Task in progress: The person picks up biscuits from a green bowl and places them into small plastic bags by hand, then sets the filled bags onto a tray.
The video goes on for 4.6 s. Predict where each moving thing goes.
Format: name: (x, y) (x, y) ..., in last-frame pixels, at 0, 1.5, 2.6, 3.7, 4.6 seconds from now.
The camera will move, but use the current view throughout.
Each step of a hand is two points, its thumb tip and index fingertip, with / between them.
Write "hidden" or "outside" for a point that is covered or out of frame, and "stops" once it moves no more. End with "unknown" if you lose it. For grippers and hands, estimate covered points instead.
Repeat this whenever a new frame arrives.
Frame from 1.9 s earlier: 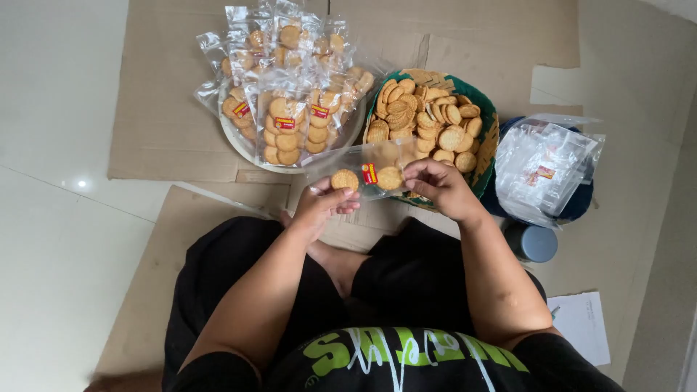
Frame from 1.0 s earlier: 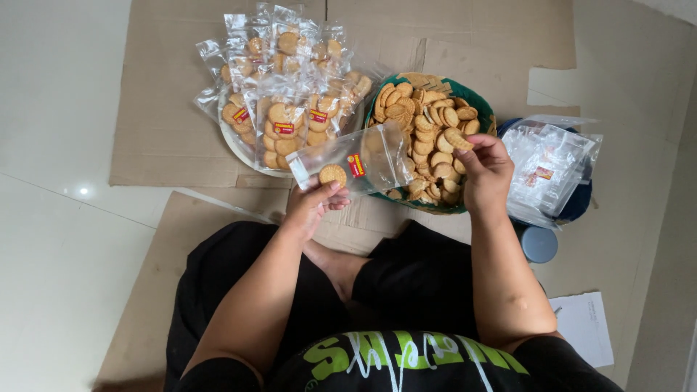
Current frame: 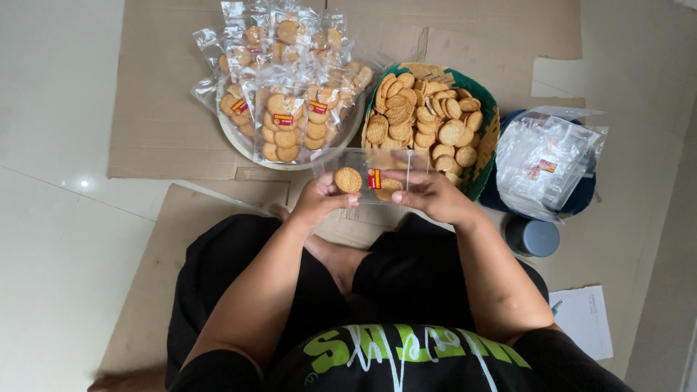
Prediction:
clear plastic bag with red label: (370, 177) (368, 175) (387, 186) (349, 146) (335, 137)
round biscuit: (347, 180) (353, 165) hidden (314, 166) (301, 158)
round biscuit: (388, 188) (370, 182) (371, 210) (325, 183) (313, 174)
left hand: (356, 199)/(350, 184) (349, 179)/(354, 183) (378, 208)/(378, 200) (314, 170)/(317, 165) (300, 159)/(301, 157)
right hand: (394, 198)/(386, 175) (391, 193)/(388, 172) (401, 186)/(411, 189) (450, 152)/(454, 150) (410, 169)/(416, 160)

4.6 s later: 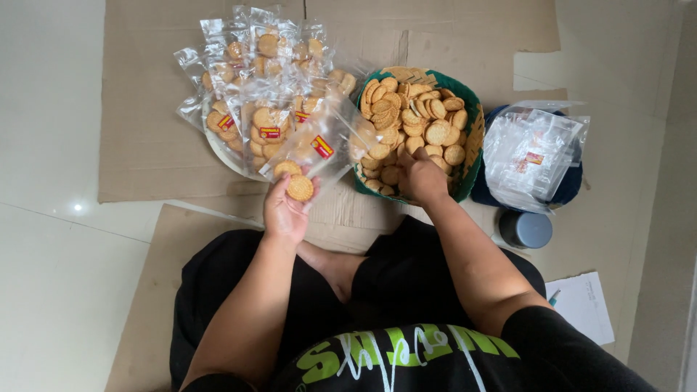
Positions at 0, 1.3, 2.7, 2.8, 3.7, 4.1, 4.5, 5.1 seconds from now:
clear plastic bag with red label: (318, 148) (336, 170) (358, 190) (359, 190) (355, 187) (360, 188) (332, 159) (330, 160)
round biscuit: (286, 172) (298, 176) (323, 187) (324, 187) (323, 186) (322, 188) (291, 174) (289, 176)
round biscuit: (300, 187) (305, 197) (329, 207) (329, 207) (329, 207) (329, 211) (306, 192) (306, 194)
round biscuit: hidden (396, 151) (353, 192) (353, 192) (347, 186) (341, 184) (310, 165) (307, 168)
left hand: (285, 173)/(286, 171) (305, 177)/(299, 177) (346, 204)/(336, 188) (345, 204)/(335, 187) (345, 201)/(338, 187) (344, 198)/(340, 189) (305, 168)/(308, 168) (303, 173)/(305, 172)
right hand: (397, 173)/(402, 164) (403, 156)/(409, 140) (384, 197)/(377, 192) (381, 198)/(379, 193) (382, 196)/(373, 182) (395, 209)/(367, 170) (436, 136)/(433, 125) (384, 183)/(383, 176)

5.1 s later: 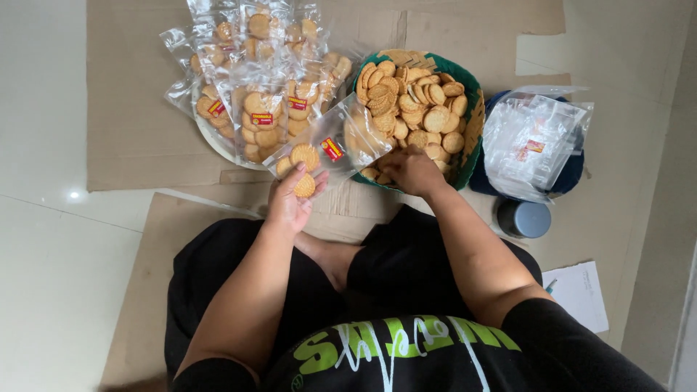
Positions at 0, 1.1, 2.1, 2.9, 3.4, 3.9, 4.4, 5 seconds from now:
clear plastic bag with red label: (328, 150) (330, 154) (342, 164) (341, 166) (347, 171) (349, 175) (351, 177) (355, 176)
round biscuit: (286, 167) (288, 168) (298, 170) (297, 170) (304, 171) (309, 174) stops
round biscuit: (304, 185) (303, 187) (310, 191) (310, 191) (316, 193) stops
round biscuit: (305, 158) (307, 159) (319, 164) (318, 165) (327, 168) (332, 172) stops
round biscuit: hidden (417, 128) (397, 143) (382, 161) (368, 181) (357, 186) (353, 187) (343, 187)
left hand: (301, 163)/(302, 162) (303, 165)/(303, 165) (315, 173)/(312, 172) (315, 174)/(312, 173) (326, 177)/(323, 174) (331, 180)/(328, 176) (332, 179)/(329, 175) (320, 162)/(328, 173)
right hand: (384, 174)/(382, 166) (425, 130)/(427, 120) (400, 142)/(411, 131) (390, 153)/(393, 146) (374, 188)/(370, 168) (377, 197)/(366, 168) (374, 198)/(362, 174) (379, 196)/(368, 177)

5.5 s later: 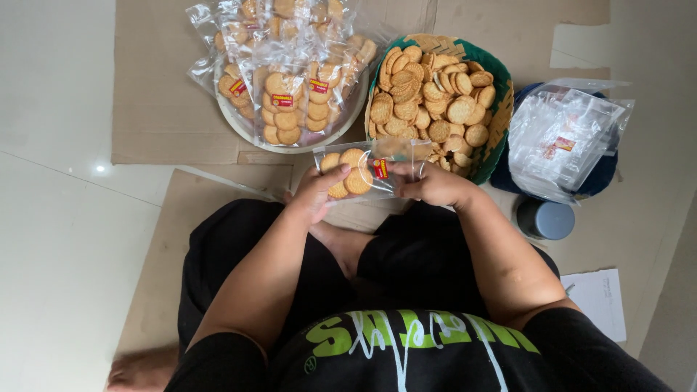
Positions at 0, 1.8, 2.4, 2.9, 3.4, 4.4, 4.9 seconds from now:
clear plastic bag with red label: (371, 169) (340, 140) (340, 143) (351, 147) (354, 153) (336, 157) (351, 174)
round biscuit: (331, 163) (298, 155) (297, 156) (306, 158) (310, 158) (290, 154) (311, 160)
round biscuit: (338, 186) (315, 177) (313, 179) (321, 180) (323, 181) (301, 179) (316, 185)
round biscuit: (353, 161) (317, 145) (316, 149) (327, 151) (331, 153) (312, 151) (335, 161)
round biscuit: (358, 180) (328, 164) (328, 167) (337, 169) (339, 172) (319, 174) (336, 183)
round biscuit: hidden hidden hidden hidden (441, 119) (396, 149) (365, 185)
left hand: (349, 164)/(349, 165) (312, 154)/(312, 150) (314, 157)/(310, 152) (325, 159)/(321, 156) (328, 164)/(324, 159) (310, 164)/(305, 154) (331, 173)/(328, 160)
right hand: (400, 195)/(381, 169) outside (452, 145)/(455, 140) (442, 140)/(436, 133) (444, 122)/(458, 110) (398, 155)/(409, 140) (386, 190)/(381, 179)

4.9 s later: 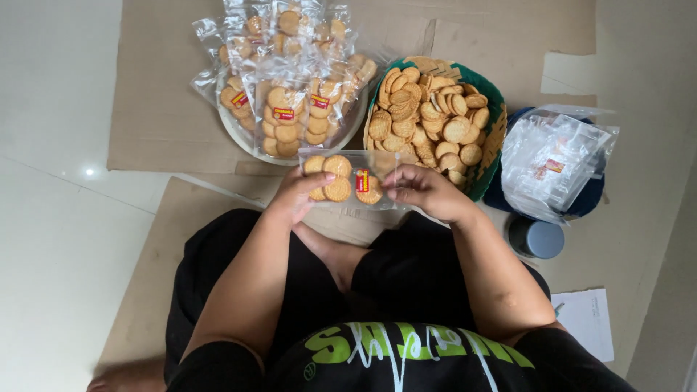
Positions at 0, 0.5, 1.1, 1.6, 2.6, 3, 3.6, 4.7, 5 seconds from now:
clear plastic bag with red label: (354, 180) (358, 178) (363, 173) (363, 173) (332, 139) (338, 144) (348, 156) (356, 171) (359, 174)
round biscuit: (315, 166) (321, 167) (325, 169) (327, 169) (291, 157) (296, 158) (304, 159) (317, 163) (320, 164)
round biscuit: (318, 189) (324, 192) (333, 193) (334, 193) (307, 178) (311, 179) (315, 183) (321, 187) (325, 188)
round biscuit: (338, 167) (342, 167) (346, 166) (346, 165) (305, 145) (311, 148) (322, 154) (336, 161) (340, 163)
round biscuit: (338, 188) (344, 189) (352, 187) (353, 187) (322, 162) (327, 167) (333, 176) (341, 185) (344, 185)
round biscuit: (368, 191) (371, 173) (366, 167) (363, 165) (321, 136) (328, 141) (340, 151) (354, 165) (359, 166)
round biscuit: hidden hidden hidden hidden hidden (414, 144) (420, 136) (372, 186) (368, 183)
left hand: (334, 179)/(330, 166) (340, 180)/(337, 171) (349, 179)/(344, 170) (350, 179)/(344, 169) (309, 155)/(305, 151) (316, 156)/(310, 152) (327, 165)/(321, 160) (338, 174)/(332, 161) (345, 177)/(339, 164)
right hand: (388, 196)/(383, 185) (388, 199)/(379, 176) (384, 183)/(381, 165) (385, 184)/(383, 162) (388, 172)/(387, 150) (415, 156)/(419, 146) (423, 141)/(430, 124) (383, 194)/(380, 175) (381, 185)/(378, 174)

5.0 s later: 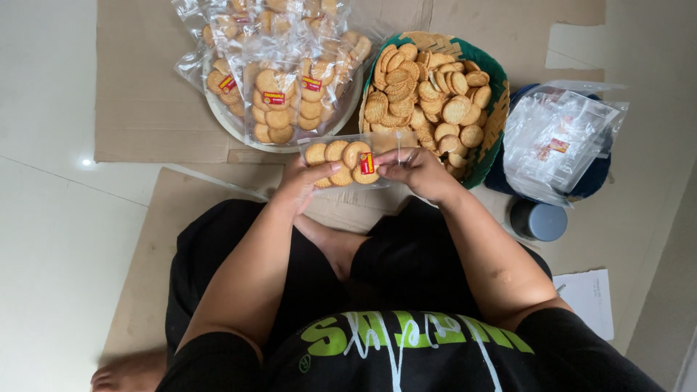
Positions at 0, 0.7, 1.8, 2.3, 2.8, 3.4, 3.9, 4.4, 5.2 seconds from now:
round biscuit: (322, 177) (327, 181) (332, 183) stops
round biscuit: (356, 155) (359, 153) (373, 153) (371, 159) (368, 151) (372, 153) (376, 150) (375, 150) (370, 152)
round biscuit: (366, 172) (371, 170) (384, 164) (381, 170) (378, 166) (384, 165) (387, 161) (385, 163) (380, 167)
left hand: (342, 166)/(335, 153) (346, 172)/(342, 158) (346, 172)/(343, 160) stops
right hand: (379, 174)/(376, 162) (383, 173)/(380, 153) (386, 168)/(391, 151) (390, 171)/(385, 157) (391, 172)/(381, 148) (397, 175)/(385, 150) (393, 165)/(395, 143) (394, 164)/(391, 147) (390, 171)/(384, 148)

